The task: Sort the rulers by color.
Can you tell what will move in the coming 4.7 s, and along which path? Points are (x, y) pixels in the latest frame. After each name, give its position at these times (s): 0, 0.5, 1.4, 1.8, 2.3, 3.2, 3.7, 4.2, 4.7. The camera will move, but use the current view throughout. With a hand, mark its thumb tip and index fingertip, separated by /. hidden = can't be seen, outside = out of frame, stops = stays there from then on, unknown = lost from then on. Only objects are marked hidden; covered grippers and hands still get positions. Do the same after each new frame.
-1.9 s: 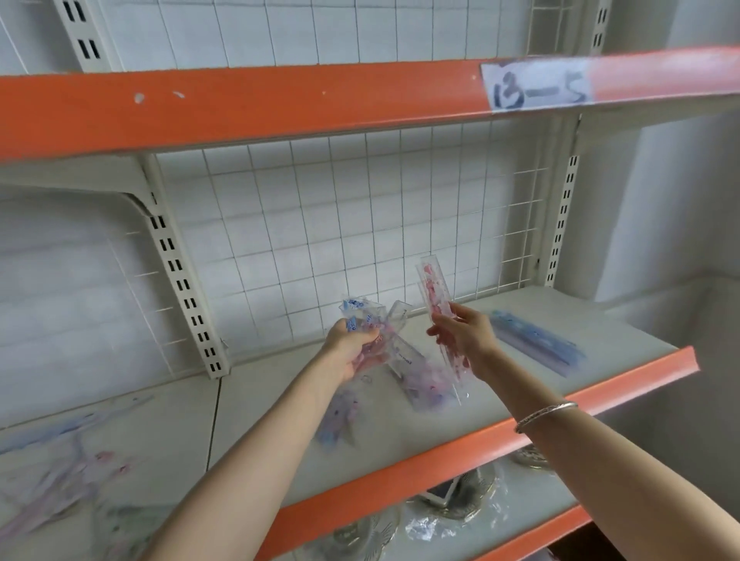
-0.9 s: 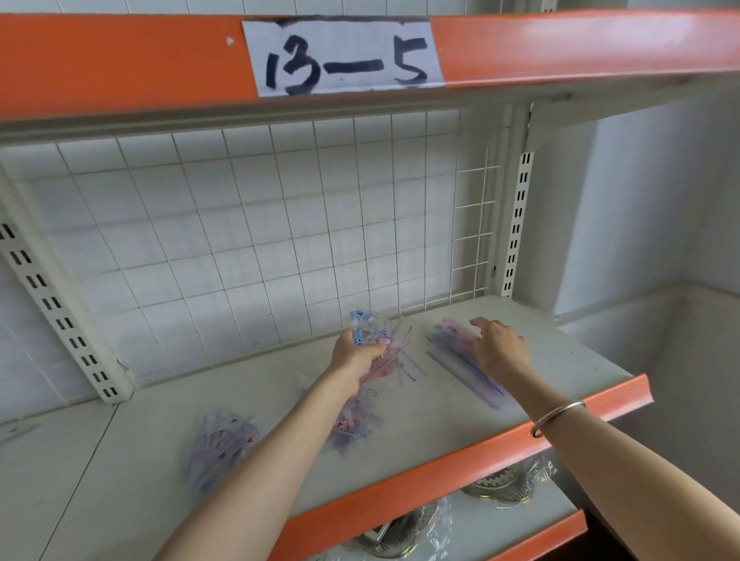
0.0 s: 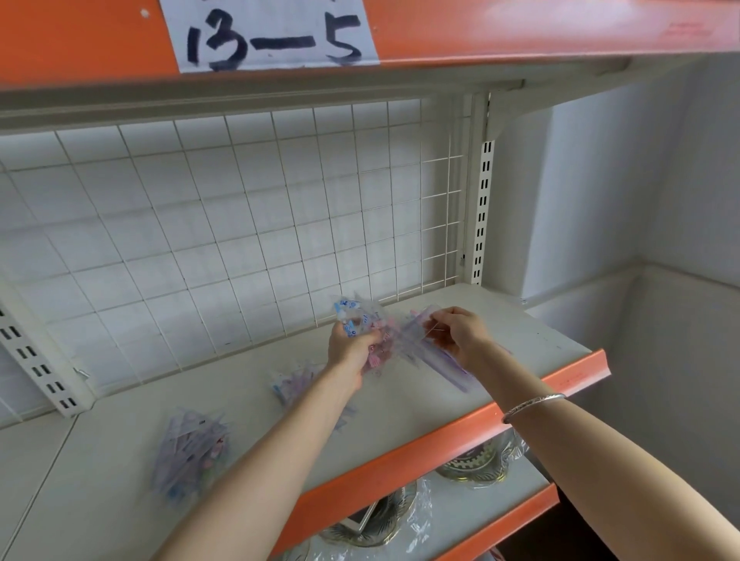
bunch of clear rulers and set squares with blue print: (367, 326) (332, 314) (381, 323) (378, 322) (376, 327) (374, 324) (338, 325) (235, 339) (104, 354)
clear lilac straight ruler: (414, 326) (450, 321) (485, 326) (487, 332) stops
clear straight ruler: hidden hidden hidden (419, 335) (435, 303) hidden hidden hidden hidden
pink patterned set square: hidden hidden hidden hidden hidden (394, 340) (364, 345) (309, 358) (181, 437)
left hand: (383, 334)/(370, 322) (340, 316)/(323, 315) (397, 332)/(386, 320) (398, 332)/(391, 320) (393, 336)/(382, 326) (392, 336)/(385, 324) (353, 327)/(357, 318) (243, 330)/(247, 331) (110, 343)/(115, 344)
right hand: (434, 320)/(434, 321) (497, 321)/(496, 312) (482, 329)/(484, 314) (423, 335)/(421, 341) (460, 317)/(456, 320) (421, 315)/(424, 333) (380, 333)/(378, 332) (334, 342)/(332, 339) (207, 407)/(207, 393)

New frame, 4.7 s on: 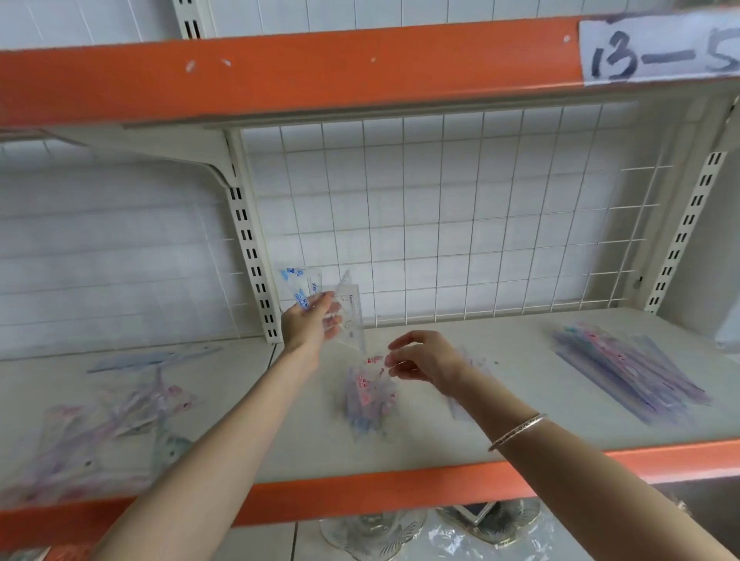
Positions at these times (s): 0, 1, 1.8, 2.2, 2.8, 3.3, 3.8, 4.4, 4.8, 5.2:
bunch of clear rulers and set squares with blue print: (326, 301) (362, 331) (375, 328) (395, 325) (461, 332) (465, 372) hidden hidden hidden hidden
pink patterned set square: (369, 382) (313, 409) stops
left hand: (331, 293)/(331, 295) (368, 340)/(376, 345) (356, 326)/(350, 318) (373, 326)/(373, 318) (403, 335)/(408, 321) (415, 347)/(405, 335) (317, 364)/(308, 354) (116, 399)/(123, 386) (108, 410)/(120, 392) (166, 447)/(179, 403)
right hand: (390, 363)/(390, 352) (370, 313)/(373, 317) (406, 319)/(401, 318) (420, 322)/(423, 314) (469, 332)/(470, 316) (475, 349)/(463, 341) (387, 350)/(380, 347) (203, 385)/(207, 377) (180, 400)/(187, 392) (164, 453)/(193, 419)

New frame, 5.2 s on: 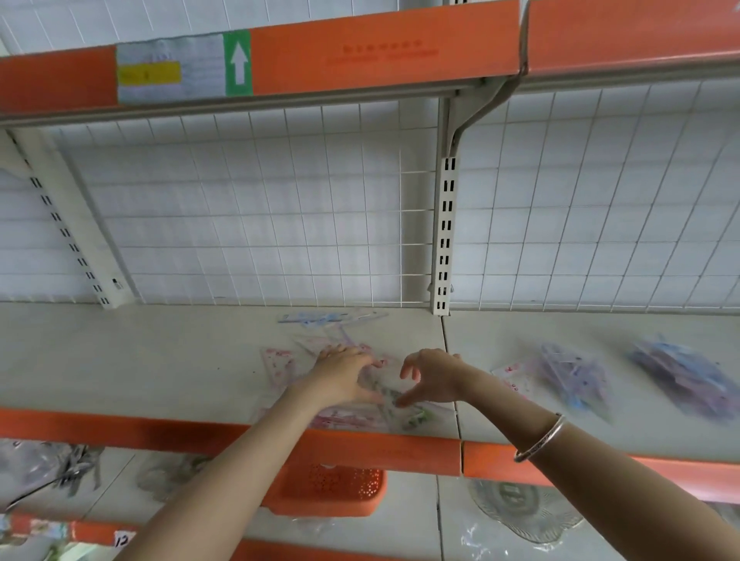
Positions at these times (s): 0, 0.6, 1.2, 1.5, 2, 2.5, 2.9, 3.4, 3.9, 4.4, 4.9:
green patterned set square: (410, 409) (396, 402) (384, 398) (390, 365) (386, 329) (363, 318) (360, 321) (366, 316) (375, 321) (371, 322) (378, 317)
blue patterned straight ruler: (313, 318) (313, 318) (313, 318) (313, 318) (313, 318) (313, 318) (313, 318) (331, 316) (307, 338) (301, 345) (301, 329)
left hand: (389, 396)/(383, 360) (390, 416)/(381, 383) (379, 410)/(366, 382) (370, 370)/(367, 353) (355, 331)/(358, 338) (330, 354)/(311, 322) (330, 334)/(330, 331) (328, 318)/(325, 312) (318, 341)/(312, 338) (311, 350)/(301, 337) (307, 323)/(304, 318)
right hand: (392, 401)/(400, 375) (400, 433)/(411, 405) (388, 410)/(394, 396) (406, 368)/(402, 366) (410, 325)/(401, 332) (383, 327)/(376, 328) (379, 331)/(370, 334) (384, 325)/(376, 326) (393, 328)/(385, 326) (385, 335)/(379, 333) (394, 328)/(387, 325)

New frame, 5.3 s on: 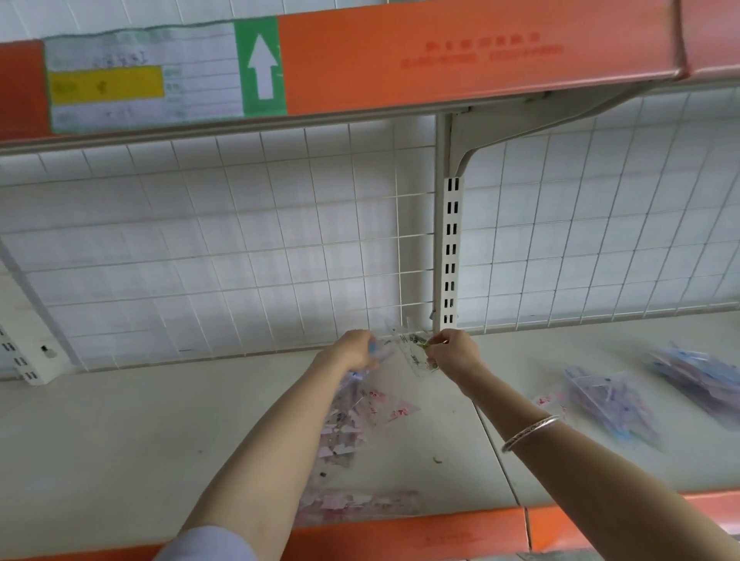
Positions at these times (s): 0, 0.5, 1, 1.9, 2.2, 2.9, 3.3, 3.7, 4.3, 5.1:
green patterned set square: (413, 346) (421, 346) (415, 357) (312, 436) (310, 438) (311, 436) (333, 440) (380, 401) (578, 383) (700, 361)
blue patterned straight ruler: (363, 361) (364, 368) (358, 363) (256, 375) (241, 389) (256, 397) (269, 390) (348, 385) (524, 388) (566, 367)
clear set square: hidden hidden hidden hidden hidden hidden hidden hidden (537, 374) (691, 362)
left hand: (378, 362)/(371, 340) (373, 375)/(366, 349) (374, 363)/(366, 344) (280, 359)/(269, 363) (263, 371)/(249, 380) (282, 375)/(260, 381) (293, 368)/(281, 370) (368, 362)/(363, 353) (538, 364)/(539, 361) (579, 340)/(572, 330)
right hand: (433, 357)/(424, 353) (436, 358)/(428, 354) (428, 362)/(422, 357) (337, 427)/(331, 416) (328, 440)/(325, 413) (328, 470)/(338, 429) (353, 438)/(360, 409) (391, 385)/(392, 373) (535, 368)/(543, 356) (699, 362)/(702, 351)

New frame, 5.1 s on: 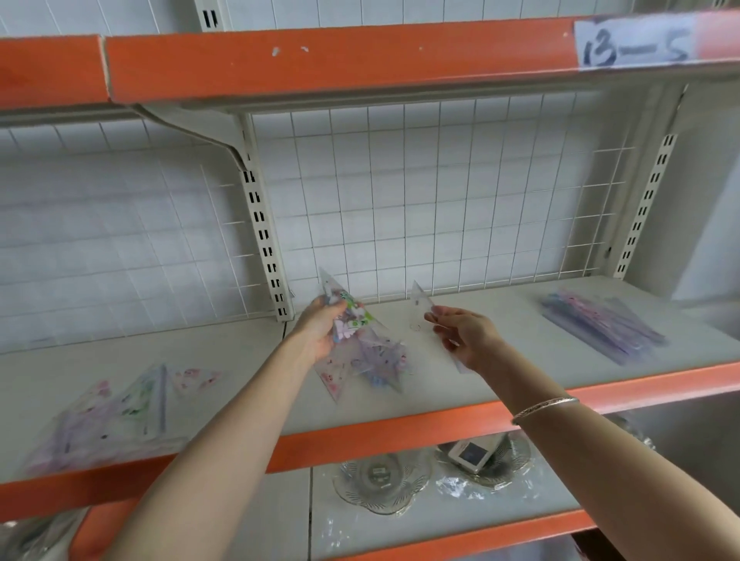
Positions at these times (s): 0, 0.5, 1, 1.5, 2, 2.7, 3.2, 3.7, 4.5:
green patterned set square: (349, 310) (322, 303) (306, 305) (330, 305) (410, 296) (501, 316) (501, 316) hidden hidden
blue patterned straight ruler: (336, 330) (316, 331) (301, 333) (329, 333) (385, 328) (417, 311) (406, 312) (339, 315) (423, 313)
clear set square: (432, 320) (369, 341) (374, 352) hidden hidden hidden hidden hidden hidden
clear set square with pink print: hidden hidden hidden hidden hidden (433, 286) (433, 285) (413, 297) (496, 336)
purple and blue patterned set square: (346, 327) (319, 323) (306, 327) (331, 326) (389, 321) (433, 305) (417, 302) (355, 302) (443, 306)
left hand: (348, 307)/(349, 300) (330, 301)/(325, 300) (327, 311)/(320, 307) (352, 318)/(350, 312) (409, 309)/(408, 306) (438, 294)/(431, 291) (429, 291)/(423, 291) (349, 295)/(353, 297) (447, 297)/(442, 295)
right hand: (434, 320)/(431, 311) (387, 345)/(386, 337) (363, 320)/(359, 323) (354, 322)/(358, 324) (423, 313)/(426, 308) (494, 328)/(488, 322) (444, 298)/(442, 298) (428, 303)/(425, 302) (510, 332)/(505, 335)

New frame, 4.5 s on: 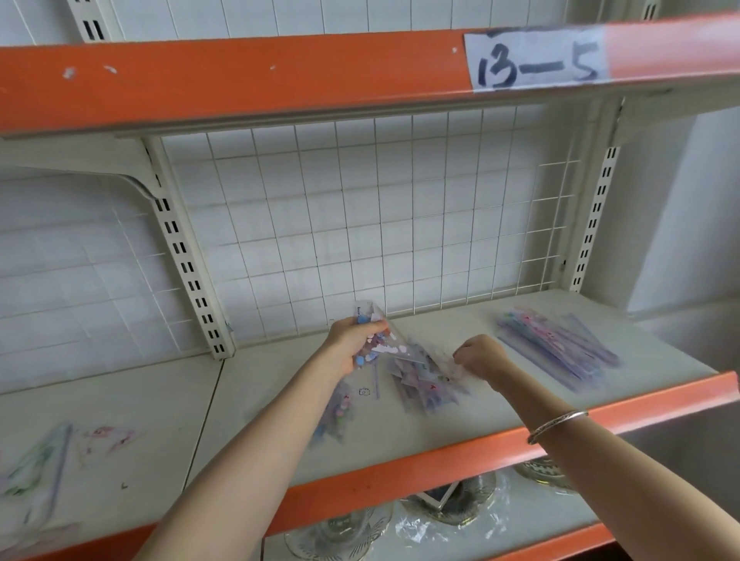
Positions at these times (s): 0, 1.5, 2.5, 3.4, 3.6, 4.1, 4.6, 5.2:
blue patterned straight ruler: (365, 348) (299, 361) (262, 359) (314, 345) (357, 325) (528, 318) (570, 344) (569, 341)
purple and blue patterned set square: (383, 341) (318, 327) (325, 338) (418, 358) hidden hidden hidden hidden
left hand: (390, 328)/(385, 327) (301, 323)/(313, 330) (259, 333)/(268, 335) (308, 326)/(307, 323) (348, 313)/(347, 314) (446, 307)/(442, 313) (470, 317)/(464, 322) (412, 327)/(407, 328)
right hand: (461, 360)/(458, 363) (338, 348)/(338, 337) (337, 349)/(339, 335) (320, 350)/(325, 350) (361, 350)/(366, 328) (520, 327)/(529, 315) (577, 345)/(577, 338) (490, 328)/(487, 318)

